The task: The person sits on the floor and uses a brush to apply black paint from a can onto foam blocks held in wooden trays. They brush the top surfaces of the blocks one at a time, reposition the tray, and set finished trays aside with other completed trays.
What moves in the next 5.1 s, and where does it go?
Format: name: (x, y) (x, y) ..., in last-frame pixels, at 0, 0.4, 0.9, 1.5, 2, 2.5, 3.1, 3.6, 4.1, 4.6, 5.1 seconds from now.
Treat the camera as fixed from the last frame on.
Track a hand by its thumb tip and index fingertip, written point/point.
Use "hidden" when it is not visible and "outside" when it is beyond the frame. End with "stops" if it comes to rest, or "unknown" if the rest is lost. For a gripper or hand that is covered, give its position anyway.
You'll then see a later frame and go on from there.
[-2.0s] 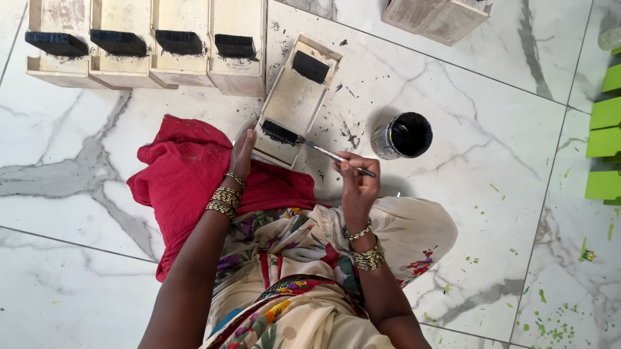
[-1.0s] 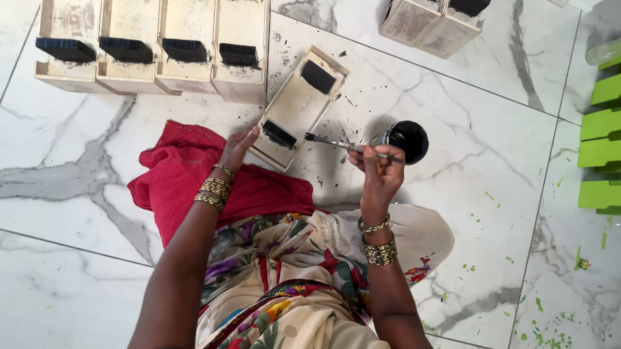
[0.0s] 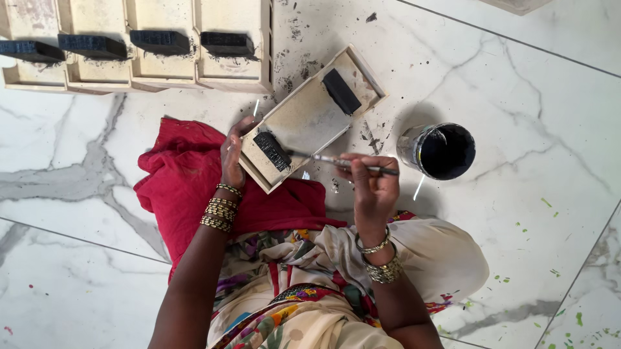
thin paintbrush: (342, 162) (330, 158) (336, 159) (332, 147) (335, 161) (342, 154) (359, 144) (330, 163) (325, 156) (329, 145) (317, 151)
wooden tray with two black blocks: (309, 119) (312, 117) (313, 116) (311, 116) (311, 115) (309, 121) (317, 159) (323, 160) stops
left hand: (232, 134)/(250, 120) (230, 135)/(251, 123) (228, 136)/(252, 127) (229, 136)/(253, 128) (229, 136)/(253, 129) (234, 136)/(234, 126) (254, 119)/(255, 103) (245, 121)/(245, 104) stops
right hand: (357, 162)/(364, 159) (341, 153)/(346, 151) (347, 153)/(351, 151) (346, 145)/(352, 143) (345, 153)/(351, 153) (356, 153)/(364, 151) (385, 149)/(385, 144) (335, 163)/(339, 160) (331, 153)/(333, 153) (332, 145)/(336, 143) (318, 150)/(321, 150)

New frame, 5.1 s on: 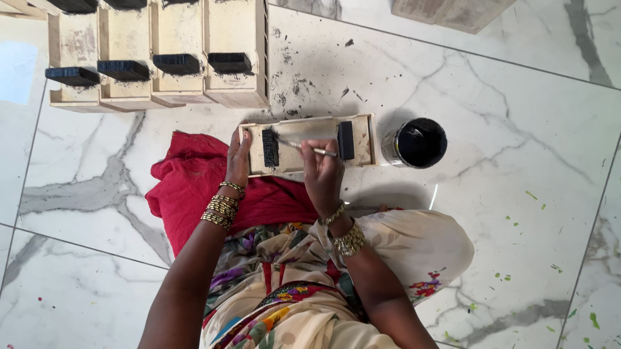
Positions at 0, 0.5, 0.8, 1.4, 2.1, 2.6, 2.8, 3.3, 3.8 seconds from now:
thin paintbrush: (307, 147) (307, 151) (316, 150) (311, 160) (317, 150) (343, 160) (342, 159) (355, 158) (352, 160)
wooden tray with two black blocks: (307, 144) (306, 145) (304, 147) (300, 140) (292, 144) (301, 142) (301, 143) (296, 136) (303, 134)
left hand: (246, 133)/(248, 120) (247, 132)/(249, 120) (250, 130)/(253, 119) (252, 123)/(259, 115) (246, 125)/(261, 121) (264, 114)/(274, 110) (270, 117)/(269, 116) (265, 135)/(262, 137) (315, 100)/(314, 93)
right hand: (307, 146)/(310, 147) (306, 147)/(311, 148) (320, 149)/(325, 150) (308, 153)/(314, 153) (322, 149)/(327, 147) (355, 159)/(358, 158) (355, 159)/(357, 157) (369, 161)/(370, 159) (366, 162)/(368, 160)

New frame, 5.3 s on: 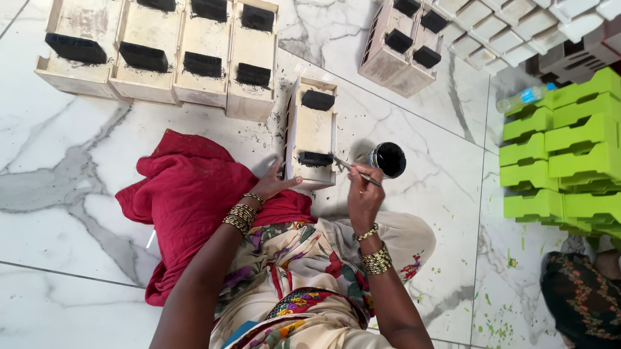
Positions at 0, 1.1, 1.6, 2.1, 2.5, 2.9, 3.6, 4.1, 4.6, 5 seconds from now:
thin paintbrush: (355, 171) (381, 164) (399, 137) (392, 141) (404, 144) (410, 149) (415, 144) (411, 148) (408, 143) (410, 143)
wooden tray with two black blocks: (313, 132) (313, 132) (318, 81) (293, 70) (294, 67) (294, 67) (294, 67) (294, 67) (300, 40) (299, 39)
wooden tray with two black blocks: (393, 37) (393, 37) (393, 37) (393, 37) (393, 37) (396, 29) (362, 100) (342, 125) stops
wooden tray with two black blocks: (254, 51) (254, 51) (254, 51) (254, 51) (254, 51) (254, 51) (254, 51) (254, 51) (258, 21) (258, 27)
left hand: (302, 180)/(282, 154) (303, 172)/(302, 173) (300, 132)/(300, 133) (273, 112)/(262, 116) (350, 124)/(344, 116) (382, 72)/(390, 51) (331, 144)/(328, 133) (284, 129)/(231, 113) (291, 90)/(235, 68) (314, 142)/(298, 128)
right hand: (354, 170)/(358, 171) (391, 167)/(393, 167) (410, 144)/(412, 143) (404, 147)/(405, 147) (418, 154)/(418, 153) (423, 156)/(421, 155) (426, 151)/(425, 151) stops

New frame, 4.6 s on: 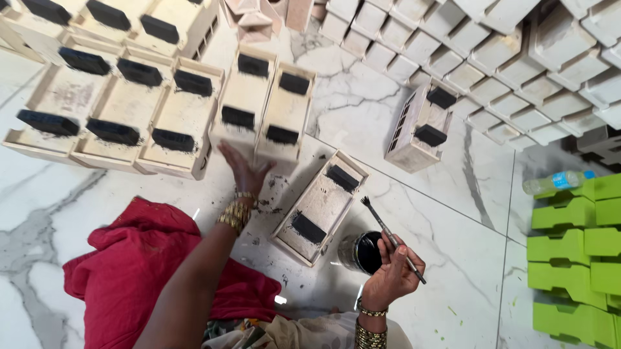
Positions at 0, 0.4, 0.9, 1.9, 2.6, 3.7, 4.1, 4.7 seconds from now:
thin paintbrush: (393, 239) (397, 238) (371, 243) (327, 198) (326, 215) (258, 277) (262, 293) (254, 279)
wooden tray with two black blocks: (321, 207) (322, 205) (278, 225) (265, 217) stops
left hand: (279, 160)/(221, 136) (297, 217)/(285, 197) (237, 223)/(234, 227) (242, 225)/(243, 215) (241, 218)/(242, 211) (238, 215)/(251, 210) (239, 215)/(250, 212) (236, 217)/(247, 215)
right hand: (405, 249)/(405, 247) (409, 249)/(412, 249) (381, 249)/(386, 247) (322, 194)/(326, 193) (330, 214)/(335, 215) (259, 282)/(258, 283) (261, 297)/(258, 299) (256, 286)/(253, 285)

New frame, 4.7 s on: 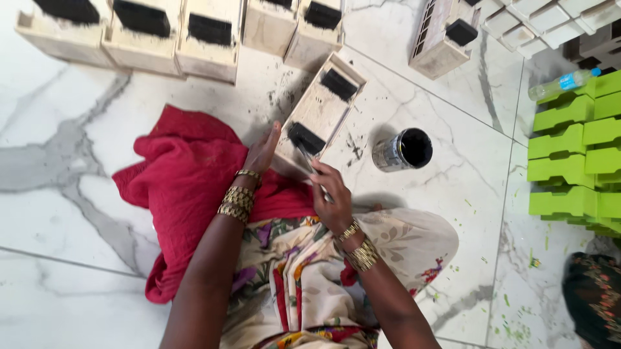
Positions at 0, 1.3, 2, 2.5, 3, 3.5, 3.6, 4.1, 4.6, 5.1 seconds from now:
thin paintbrush: (314, 173) (336, 142) (340, 149) (336, 150) (332, 155) (343, 150) (345, 144) (320, 165) (311, 152) (336, 144)
wooden tray with two black blocks: (319, 114) (307, 142) stops
left hand: (275, 125)/(277, 128) (255, 121)/(243, 105) (249, 122)/(240, 107) stops
right hand: (316, 180)/(315, 177) (340, 147)/(346, 148) (343, 153)/(349, 153) (338, 150)/(343, 150) (336, 157)/(342, 156) (347, 152)/(353, 151) (347, 151)/(355, 149) (322, 175)/(327, 174) (315, 164)/(315, 161) (336, 150)/(340, 150)

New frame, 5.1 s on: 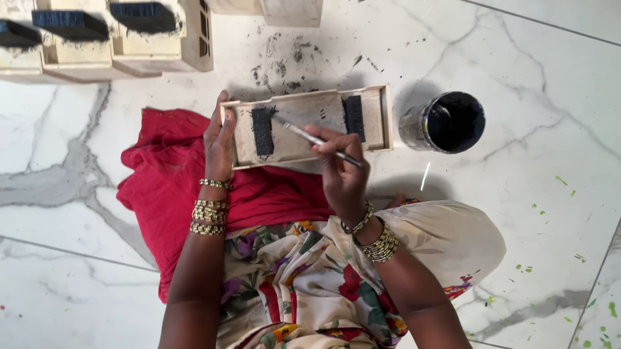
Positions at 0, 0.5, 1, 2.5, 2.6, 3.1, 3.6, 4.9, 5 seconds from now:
thin paintbrush: (317, 142) (317, 140) (289, 144) (292, 158) (289, 144) (488, 120) (464, 116) (334, 165) (326, 162)
wooden tray with two black blocks: (306, 126) (306, 126) (309, 124) (313, 122) (315, 122) (313, 118) (287, 94) (318, 92) (320, 92)
left hand: (229, 113)/(226, 95) (231, 113)/(226, 94) (232, 111)/(228, 92) (240, 108)/(232, 89) (240, 110)/(234, 91) (247, 117)/(241, 93) (242, 133)/(216, 120) (267, 114)/(286, 112) (270, 114)/(282, 111)
right hand: (319, 149)/(322, 150) (321, 142)/(328, 141) (295, 151)/(296, 154) (298, 153)/(292, 164) (298, 155)/(292, 163) (491, 128)/(505, 137) (472, 116)/(472, 118) (342, 169)/(347, 180) (329, 163)/(334, 173)

